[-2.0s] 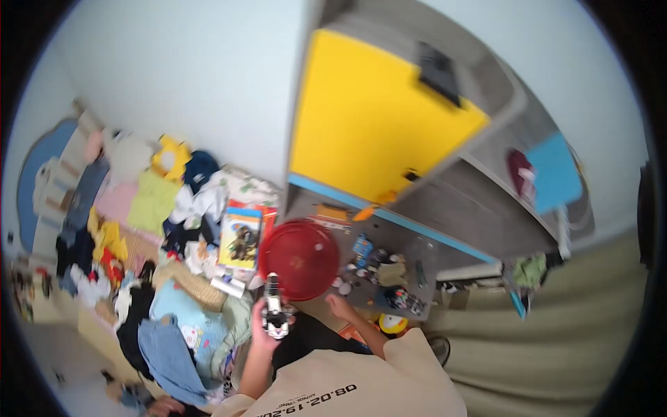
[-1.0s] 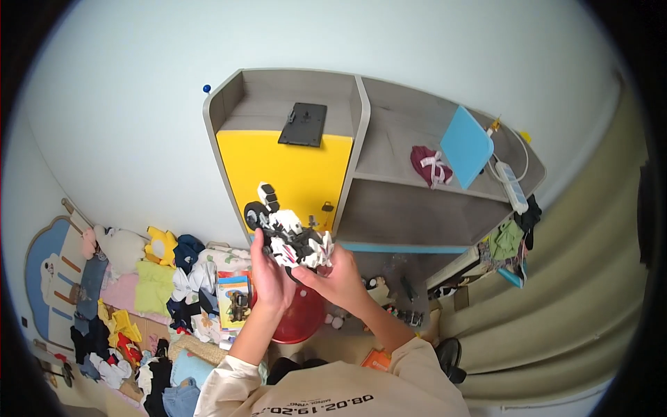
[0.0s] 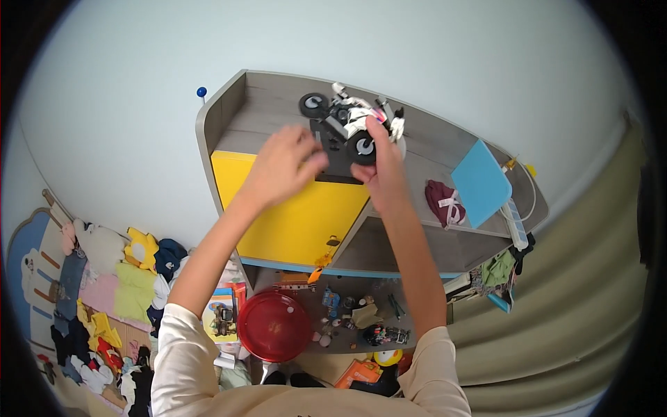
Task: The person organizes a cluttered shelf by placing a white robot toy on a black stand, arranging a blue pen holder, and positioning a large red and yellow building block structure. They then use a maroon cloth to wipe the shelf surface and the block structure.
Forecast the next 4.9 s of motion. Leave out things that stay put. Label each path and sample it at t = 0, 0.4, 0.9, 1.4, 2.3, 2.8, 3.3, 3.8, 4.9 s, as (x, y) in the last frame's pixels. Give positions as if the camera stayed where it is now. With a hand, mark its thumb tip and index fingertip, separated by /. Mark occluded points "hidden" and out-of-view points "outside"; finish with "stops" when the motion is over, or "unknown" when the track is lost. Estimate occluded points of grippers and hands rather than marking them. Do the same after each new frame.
white and black toy motorcycle: (354, 119) (348, 111) (334, 121) (328, 124) (328, 127) (326, 129) (326, 132) (322, 127) (319, 126)
black rectangular display stand: (338, 158) (327, 153) (324, 158) (323, 161) (320, 160) (319, 161) (316, 162) stops
left hand: (318, 162)/(318, 137) (299, 126)/(308, 119) (281, 123)/(292, 105) (286, 118)/(293, 108) (284, 117)/(301, 106) stops
right hand: (371, 120)/(364, 134) (340, 118)/(349, 116) (329, 129)/(338, 124) (320, 138)/(334, 135) (333, 161)/(352, 143) (327, 162)/(355, 141) (338, 174)/(353, 155) (328, 165)/(345, 153) (331, 160)/(343, 157)

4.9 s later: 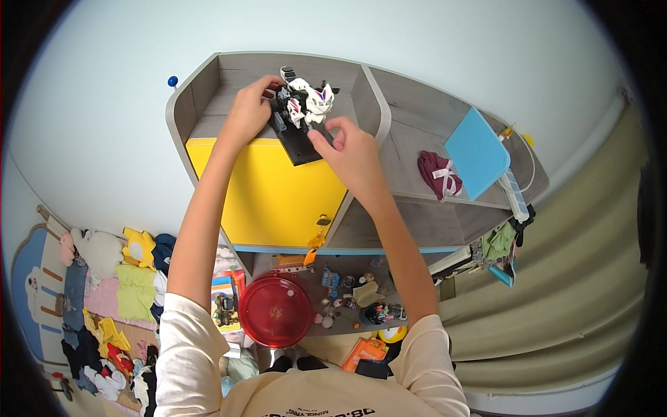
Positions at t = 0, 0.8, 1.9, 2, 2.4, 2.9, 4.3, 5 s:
white and black toy motorcycle: (302, 102) (300, 103) (295, 101) (295, 102) (265, 98) (251, 97) (266, 101) (294, 103)
black rectangular display stand: (298, 138) (303, 138) (297, 138) (296, 138) (270, 139) (257, 143) (272, 139) (288, 138)
small white toy piece: hidden hidden (339, 126) (341, 126) hidden hidden (334, 129) (306, 156)
left hand: (262, 100)/(280, 83) (259, 100)/(276, 83) (259, 99)/(276, 83) (258, 100)/(275, 83) (244, 96)/(258, 79) (256, 96)/(258, 78) (268, 91)/(266, 77) (259, 104)/(278, 83)
right hand: (315, 136)/(329, 132) (347, 144)/(353, 134) (321, 128)/(323, 118) (321, 128)/(324, 120) (303, 108)/(298, 104) (301, 112)/(293, 106) (327, 130)/(323, 122) (312, 158)/(314, 165)

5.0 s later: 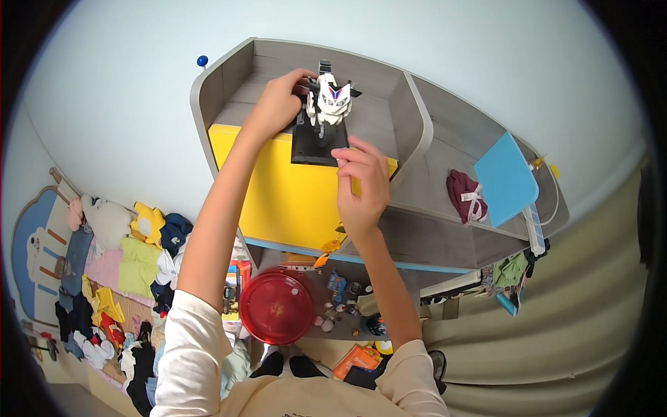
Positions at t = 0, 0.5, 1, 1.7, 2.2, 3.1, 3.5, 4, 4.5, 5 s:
white and black toy motorcycle: (329, 101) (333, 101) (332, 102) (331, 101) (330, 101) (331, 101) (325, 98) (325, 97) (322, 96) (296, 84)
black rectangular display stand: (319, 138) (320, 138) (321, 138) (321, 138) (319, 138) (320, 138) (318, 134) (319, 131) (317, 131) (291, 117)
small white toy piece: (341, 162) (331, 153) (330, 152) (340, 153) (326, 150) (326, 150) (326, 150) (322, 147) (319, 147) (292, 128)
left hand: (292, 97)/(315, 78) (293, 96)/(315, 77) (292, 98)/(314, 78) (294, 98)/(313, 78) (291, 98)/(313, 79) (292, 98)/(311, 78) (290, 98)/(307, 75) (279, 96)/(292, 67) (276, 93)/(287, 64) (198, 88)/(198, 64)
right hand: (344, 164)/(346, 171) (336, 169)/(339, 167) (334, 162)/(343, 156) (338, 159)/(346, 153) (336, 163)/(344, 148) (329, 165)/(350, 147) (325, 160)/(346, 141) (327, 159)/(345, 146) (325, 163)/(344, 147) (305, 138)/(315, 128)

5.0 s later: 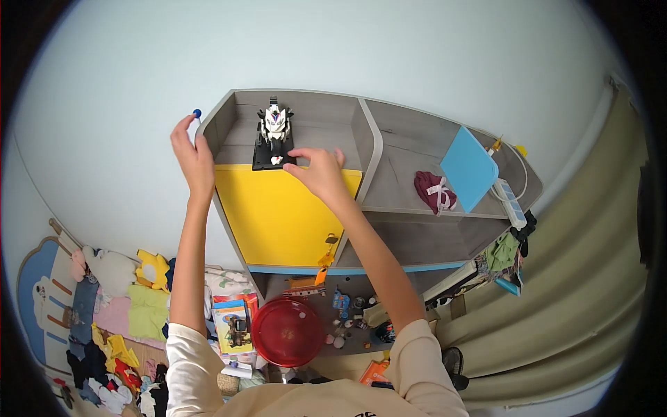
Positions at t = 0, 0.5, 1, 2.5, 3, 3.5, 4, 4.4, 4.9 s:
white and black toy motorcycle: (274, 125) (252, 121) (239, 121) stops
black rectangular display stand: (274, 151) (254, 145) (246, 143) stops
small white toy piece: (276, 160) (252, 152) (238, 153) stops
maroon cloth with white ribbon: (435, 192) (435, 192) (435, 192) (379, 184) (404, 184) (351, 94) (367, 105) (371, 138) (362, 110)
left hand: (199, 136)/(196, 117) (207, 133)/(207, 121) (206, 134)/(206, 122) (197, 144)/(188, 128) (325, 180)/(324, 164) (328, 179)/(331, 163) (324, 180)/(328, 162) (323, 180)/(325, 161) (327, 183)/(331, 163)
right hand: (287, 167)/(294, 158) (260, 160)/(269, 153) (248, 160)/(256, 150) (375, 188)/(377, 174) (403, 182)/(410, 171) (358, 92)/(351, 81) (343, 117)/(344, 117) (351, 169)/(349, 165) (361, 110)/(356, 102)

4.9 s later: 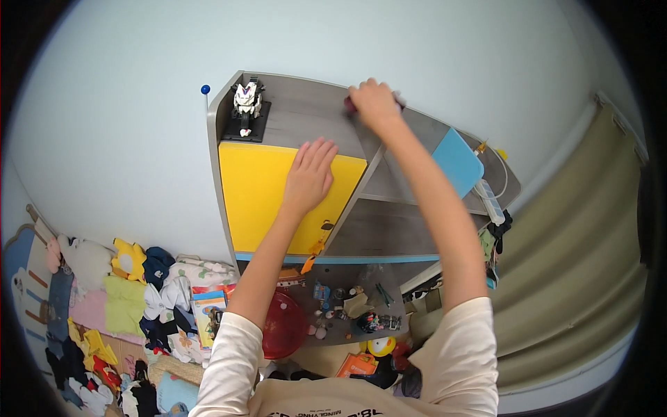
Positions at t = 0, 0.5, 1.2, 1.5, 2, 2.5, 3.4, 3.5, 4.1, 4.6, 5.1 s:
maroon cloth with white ribbon: (365, 104) (323, 147) (285, 252) (294, 327) (280, 341) stops
blue pen holder with pens: (368, 322) (368, 322) (368, 322) (368, 322) (368, 322) (368, 322) (370, 337) (371, 342) (329, 354) (343, 352) (396, 285)
left hand: (328, 169)/(334, 150) (294, 317)/(299, 311) (293, 355)/(299, 350) (286, 374)/(290, 371) (283, 387)/(286, 385) (301, 375)/(303, 375) (302, 377)/(302, 376) (298, 375)/(299, 373) (301, 338)/(312, 346) (278, 309)/(300, 307) (293, 312)/(303, 314)
right hand: (364, 104)/(359, 96) (310, 152)/(312, 133) (278, 263)/(273, 255) (291, 323)/(298, 314) (278, 342)/(284, 334) (349, 355)/(345, 356) (374, 353)/(371, 351) (376, 359)/(372, 358) (344, 370)/(342, 370) (362, 363)/(359, 359) (429, 282)/(430, 278)

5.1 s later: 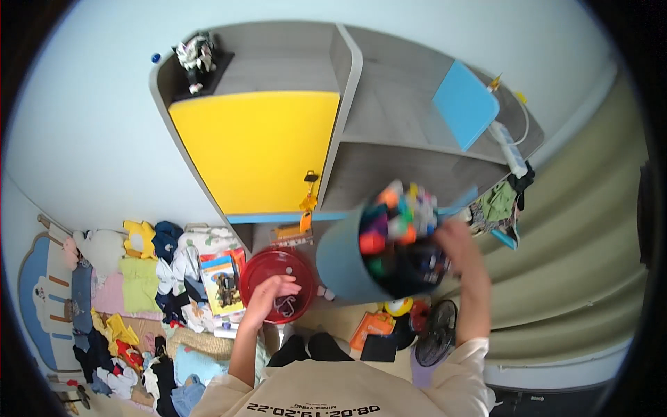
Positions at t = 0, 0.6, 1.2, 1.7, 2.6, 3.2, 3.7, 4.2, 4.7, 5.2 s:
blue pen holder with pens: (380, 250) (304, 40) (306, 41) (303, 39) hidden hidden hidden hidden hidden hidden
white and pink figurine: (325, 293) (325, 293) (325, 293) (325, 293) (325, 293) (325, 293) (325, 293) (312, 298) (340, 290) (376, 300)
left hand: (278, 279)/(292, 280) (318, 313)/(326, 307) (298, 314)/(306, 308) (314, 314)/(321, 308) (364, 295)/(369, 291) (386, 212)/(406, 195) (385, 210)/(402, 195) (384, 212)/(400, 197) (388, 209)/(404, 196) (385, 226)/(394, 217)
right hand: (428, 246)/(431, 240) (334, 17)/(336, 36) (339, 20)/(342, 25) (396, 28)/(381, 31) (336, 391)/(335, 394) (362, 330)/(361, 330) (320, 300)/(319, 302) (310, 296)/(320, 308) (340, 294)/(340, 294) (368, 320)/(374, 299)

